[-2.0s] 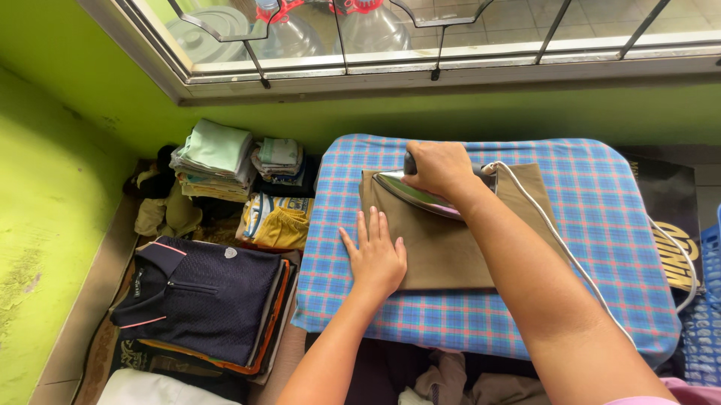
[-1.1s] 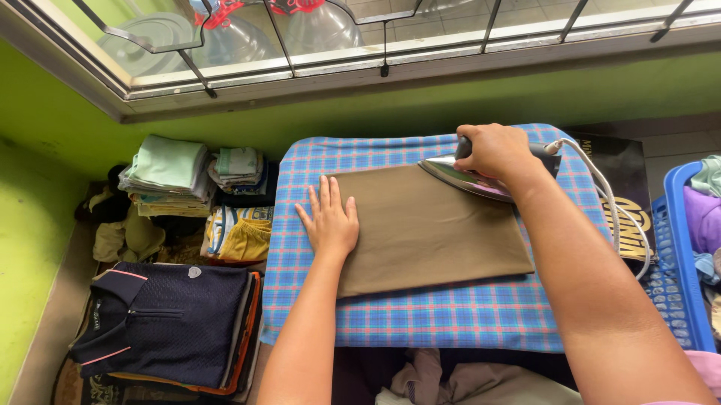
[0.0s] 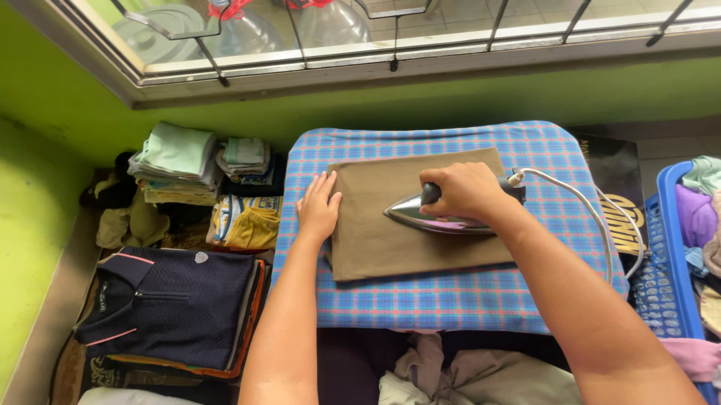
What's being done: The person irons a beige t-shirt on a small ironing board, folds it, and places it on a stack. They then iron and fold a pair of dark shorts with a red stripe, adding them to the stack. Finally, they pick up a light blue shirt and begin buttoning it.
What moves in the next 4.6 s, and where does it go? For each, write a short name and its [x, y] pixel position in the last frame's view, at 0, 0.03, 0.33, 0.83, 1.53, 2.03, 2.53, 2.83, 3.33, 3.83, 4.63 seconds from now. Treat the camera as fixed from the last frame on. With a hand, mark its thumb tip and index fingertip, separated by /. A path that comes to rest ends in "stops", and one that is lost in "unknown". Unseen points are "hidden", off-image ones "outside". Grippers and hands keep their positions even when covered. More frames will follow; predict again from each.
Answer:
electric iron with dark handle: [455, 211] [451, 214] [405, 239] [487, 210] [560, 171] [572, 177] stops
folded beige t-shirt: [415, 216] [415, 216] [415, 216] [415, 216] [415, 216] [433, 215] [454, 113] [422, 195] [418, 205] stops
left hand: [338, 195]/[332, 174] [337, 196]/[331, 175] [345, 195]/[332, 174] [346, 193]/[333, 170] [338, 174]/[345, 164] [351, 167]/[349, 157] [323, 120]/[323, 118] [334, 238]/[340, 235] [326, 262]/[332, 259] [324, 248]/[314, 250] [361, 212]/[356, 196]
right hand: [423, 213]/[431, 194] [422, 216]/[429, 196] [377, 248]/[380, 226] [450, 187]/[468, 173] [523, 148]/[538, 128] [486, 160]/[473, 149] [567, 101]/[572, 103] [509, 236]/[507, 229] [507, 255]/[501, 249] [452, 243]/[452, 223] [462, 226]/[460, 212]

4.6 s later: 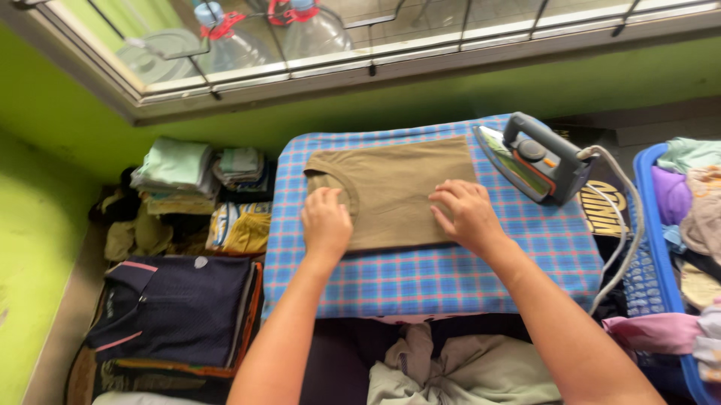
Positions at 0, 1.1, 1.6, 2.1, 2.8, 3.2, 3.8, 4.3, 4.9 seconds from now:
electric iron with dark handle: [534, 160] [494, 163] [418, 218] [396, 234] [389, 236] [446, 226] [378, 176] [364, 166] [359, 164]
left hand: [343, 208]/[338, 193] [411, 190]/[405, 166] [321, 216]/[307, 196] [318, 248]/[305, 248] [315, 261]/[309, 255] [298, 225]/[303, 224] [306, 169]/[302, 174] [315, 156]/[311, 157] [310, 152]/[318, 155]
right hand: [435, 211]/[433, 199] [473, 144]/[495, 128] [388, 219]/[410, 201] [369, 243]/[387, 221] [362, 240]/[378, 220] [414, 224]/[439, 206] [348, 171]/[371, 155] [335, 160]/[354, 143] [331, 160]/[351, 142]

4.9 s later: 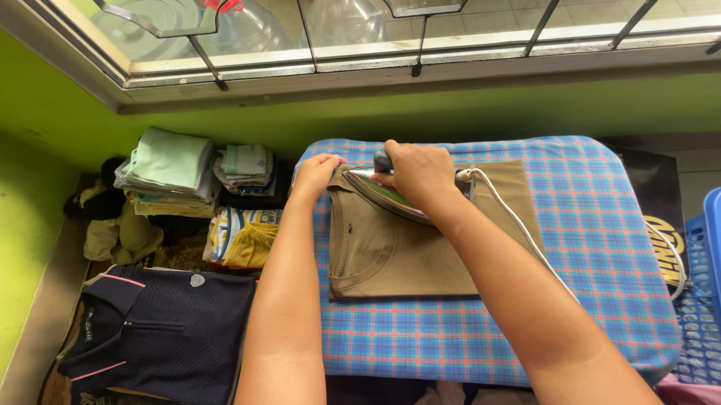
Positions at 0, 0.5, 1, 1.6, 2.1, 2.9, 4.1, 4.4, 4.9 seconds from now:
electric iron with dark handle: [406, 191] [495, 180] [523, 182] [521, 220] [525, 219] [559, 219] [670, 211] [669, 222] [672, 221]
left hand: [336, 160]/[343, 164] [339, 163]/[337, 164] [334, 168]/[327, 167] [444, 216]/[428, 184] [446, 220]/[433, 186] [452, 225]/[440, 191] [665, 257]/[655, 221] [665, 256]/[653, 222] [621, 245]/[618, 216]
right hand: [369, 181]/[397, 162] [460, 167]/[490, 149] [487, 155]/[523, 145] [514, 177]/[533, 163] [517, 173]/[535, 162] [568, 224]/[576, 183] [669, 233]/[692, 232] [663, 241]/[684, 236] [651, 246]/[642, 242]

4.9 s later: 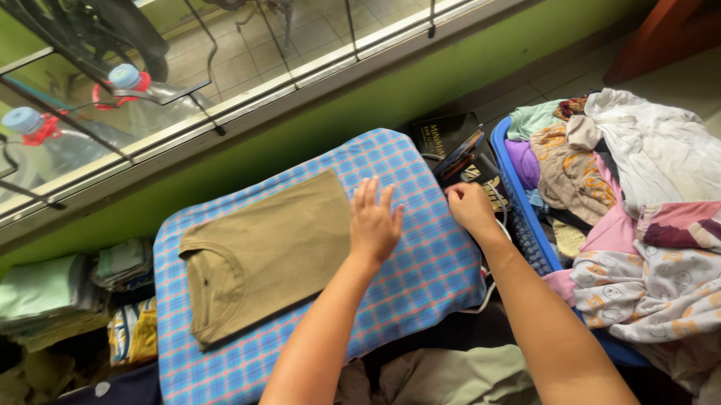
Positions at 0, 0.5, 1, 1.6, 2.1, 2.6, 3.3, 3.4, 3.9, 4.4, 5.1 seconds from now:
folded beige t-shirt: [273, 255] [273, 255] [284, 253] [184, 291] outside outside outside outside outside outside outside
left hand: [401, 207]/[390, 186] [227, 254]/[193, 245] [219, 282]/[209, 290] [103, 312]/[81, 298] outside outside outside outside outside outside [154, 320]/[110, 305]
right hand: [451, 192]/[448, 190] [322, 221]/[321, 206] [341, 210]/[355, 198] [222, 240]/[232, 230] outside/[78, 399] outside outside outside [143, 391]/[161, 377] [165, 385]/[174, 359] [147, 283]/[150, 241]

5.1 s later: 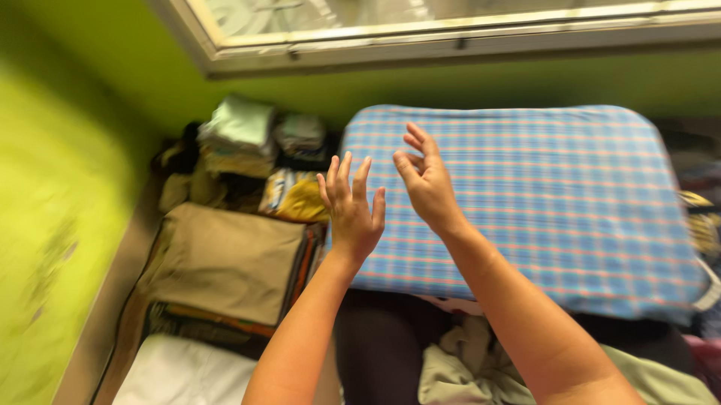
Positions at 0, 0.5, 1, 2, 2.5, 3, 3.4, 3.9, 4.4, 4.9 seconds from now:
left hand: [383, 191]/[368, 160] [717, 208]/outside outside outside outside outside outside outside outside outside
right hand: [397, 157]/[410, 124] outside outside outside outside outside outside outside outside outside

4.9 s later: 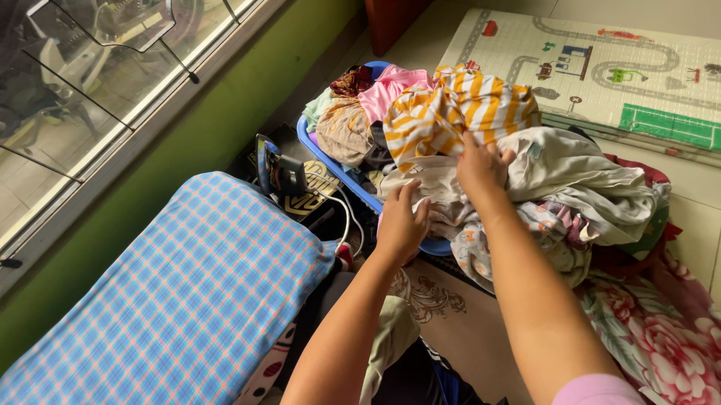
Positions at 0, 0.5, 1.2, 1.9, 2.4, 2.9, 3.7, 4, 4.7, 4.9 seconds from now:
dark shorts with red stripe: [381, 146] [462, 184] [420, 177] [301, 137] [139, 193] [2, 317] [102, 367] [72, 381] [19, 363] [16, 375]
plain white garment: [552, 180] [542, 223] [558, 213] [558, 213] [558, 213] [558, 213] hidden hidden hidden hidden
yellow and white striped shirt: [460, 113] [505, 142] [528, 125] [146, 356] stops
left hand: [428, 201]/[419, 183] [445, 205]/[425, 175] [357, 169]/[358, 172] [240, 111]/[243, 113] [5, 189]/[10, 191] outside [103, 399]/[82, 395] [94, 390]/[81, 392] [84, 365]/[88, 345] [58, 388]/[58, 353]
right hand: [460, 154]/[467, 130] [579, 178]/[575, 177] [509, 149]/[514, 123] [407, 140]/[396, 106] [321, 140]/[331, 124] [72, 196]/[80, 182] [196, 332]/[166, 315] [114, 253]/[100, 243] [151, 341]/[137, 322] [157, 324]/[154, 282]

